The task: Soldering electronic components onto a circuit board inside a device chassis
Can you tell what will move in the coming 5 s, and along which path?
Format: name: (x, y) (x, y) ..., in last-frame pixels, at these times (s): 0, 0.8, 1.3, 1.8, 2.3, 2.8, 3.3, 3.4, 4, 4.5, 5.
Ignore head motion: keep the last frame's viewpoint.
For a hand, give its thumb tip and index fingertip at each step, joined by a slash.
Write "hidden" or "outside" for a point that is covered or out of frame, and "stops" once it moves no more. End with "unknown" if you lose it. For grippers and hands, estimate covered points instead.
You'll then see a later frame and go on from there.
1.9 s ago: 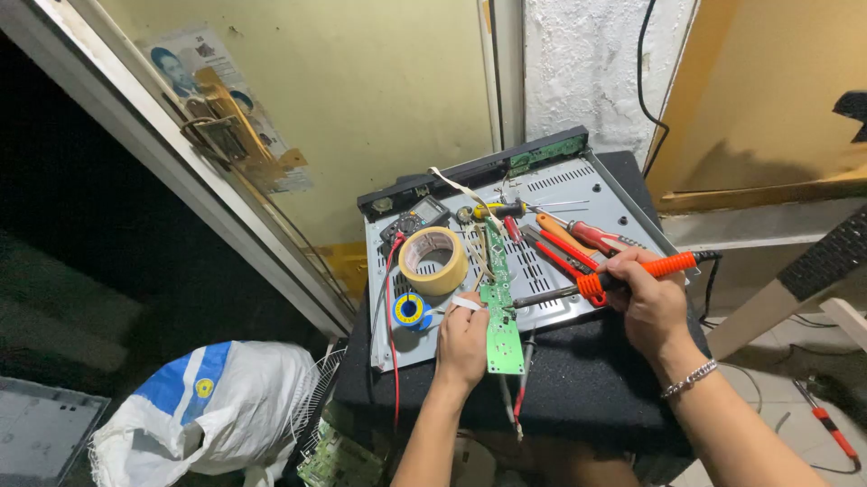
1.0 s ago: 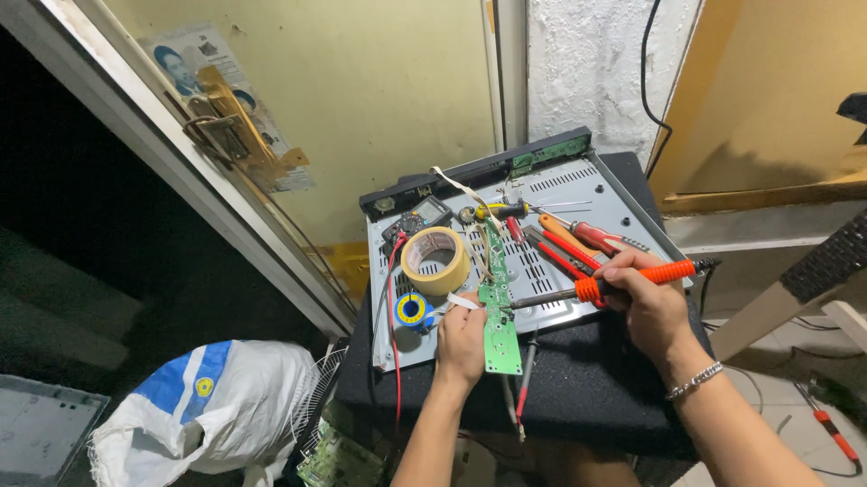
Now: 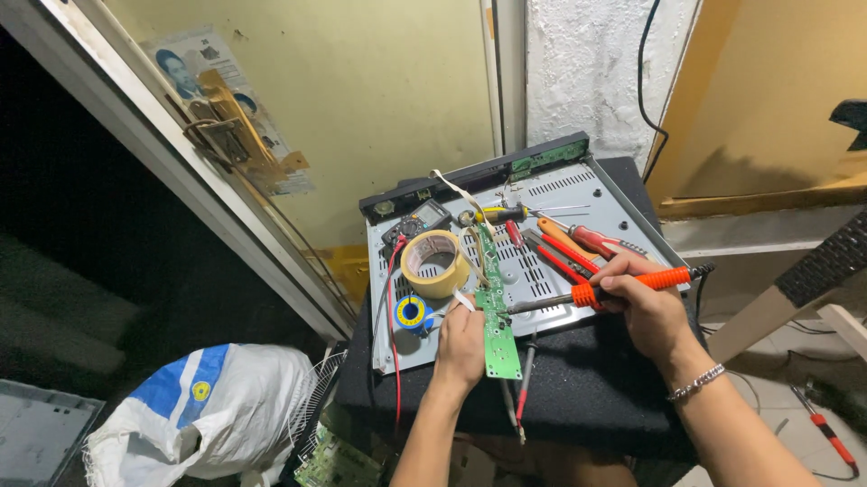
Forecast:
orange-handled soldering iron: (601, 289) (602, 290) (579, 268) (585, 273) (545, 306) (533, 311) (619, 261) (614, 268) (605, 280) (626, 284) (543, 315)
long narrow green circuit board: (496, 310) (496, 310) (522, 283) (527, 281) (510, 301) (498, 303) (494, 312) (494, 313) (503, 314) (504, 317) (501, 322)
left hand: (474, 320)/(488, 320) (478, 317)/(492, 318) (509, 274)/(514, 297) (540, 282)/(536, 281) (510, 304)/(507, 299) (495, 311)/(493, 302) (480, 331)/(481, 324) (483, 332)/(481, 325) (493, 335)/(485, 326) (494, 335)/(490, 330) (488, 339)/(484, 332)
right hand: (598, 282)/(588, 280) (600, 283)/(587, 280) (567, 335)/(569, 269) (569, 304)/(573, 277) (544, 336)/(531, 311) (534, 352)/(521, 317) (634, 243)/(619, 253) (620, 253)/(606, 260) (606, 263)/(597, 272) (622, 292)/(608, 270) (540, 354)/(529, 302)

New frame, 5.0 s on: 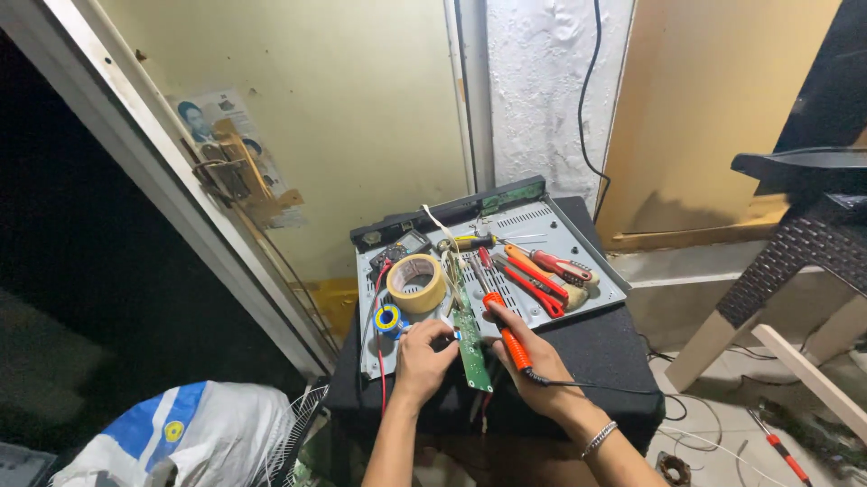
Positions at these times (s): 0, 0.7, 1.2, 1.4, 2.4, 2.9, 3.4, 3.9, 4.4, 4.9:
orange-handled soldering iron: (500, 314) (495, 336) (493, 336) (496, 337) (490, 335) (557, 341) (559, 339) (554, 349) stops
right hand: (498, 346)/(489, 303) (468, 388)/(487, 333) (462, 391)/(485, 330) (464, 388)/(487, 329) (464, 381)/(483, 327) (571, 341)/(555, 326) (567, 331)/(554, 335) (560, 341)/(550, 341) (557, 343)/(546, 346) (555, 344)/(546, 349)

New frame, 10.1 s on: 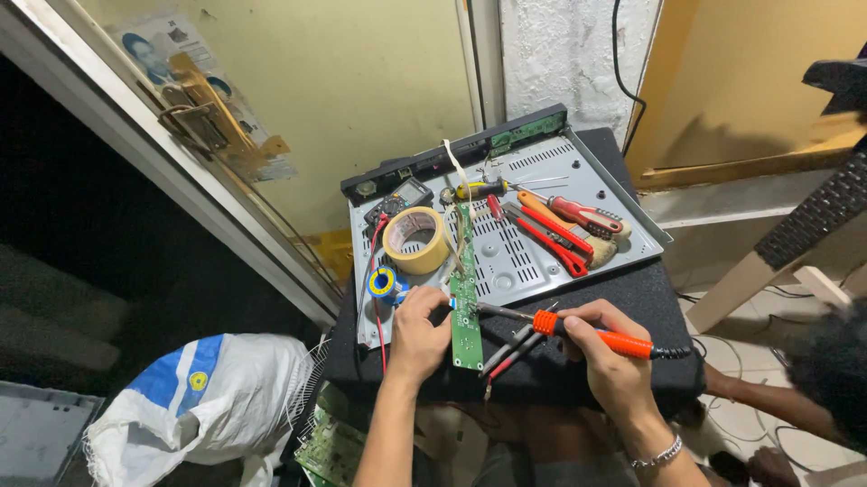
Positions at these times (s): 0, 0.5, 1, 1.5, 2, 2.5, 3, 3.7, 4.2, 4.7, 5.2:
left hand: (456, 311)/(453, 309) (459, 309)/(455, 305) (452, 309)/(453, 301) (452, 312)/(449, 307) (453, 306)/(450, 307) (449, 314)/(448, 311) (453, 306)/(449, 306) (448, 309)/(444, 299) (442, 313)/(440, 303) (442, 309)/(438, 308) (451, 300)/(436, 310)
right hand: (571, 318)/(561, 326) (569, 318)/(558, 325) (565, 318)/(556, 323) (563, 319)/(554, 322) (561, 320)/(552, 322) (562, 318)/(553, 321) (558, 319)/(550, 322) (562, 317)/(553, 317) (557, 313)/(551, 309) (560, 318)/(552, 317) (556, 321)/(547, 318)

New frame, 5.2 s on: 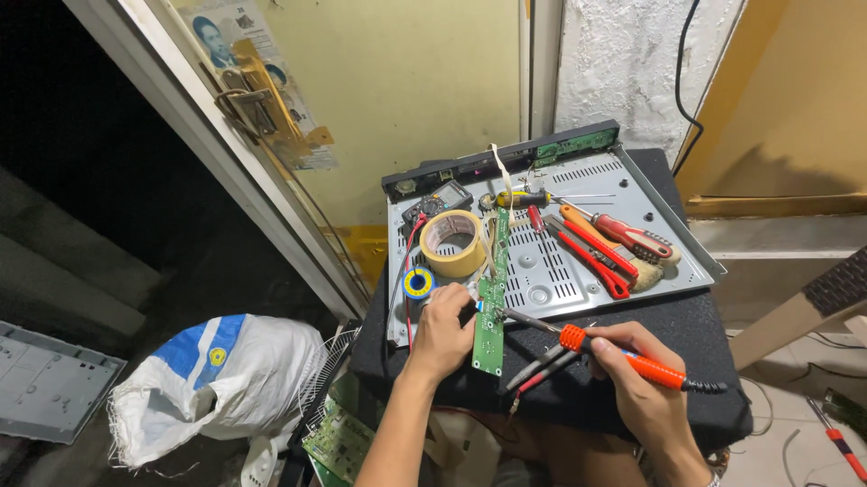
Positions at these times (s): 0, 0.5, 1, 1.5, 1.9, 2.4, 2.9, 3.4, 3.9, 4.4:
right hand: (598, 342)/(588, 338) (596, 342)/(586, 339) (601, 343)/(589, 336) (594, 344)/(584, 338) (588, 346)/(580, 339) (590, 347)/(579, 337) (587, 348)/(578, 338) (582, 357)/(574, 343) (581, 359)/(573, 345) (587, 348)/(576, 333)

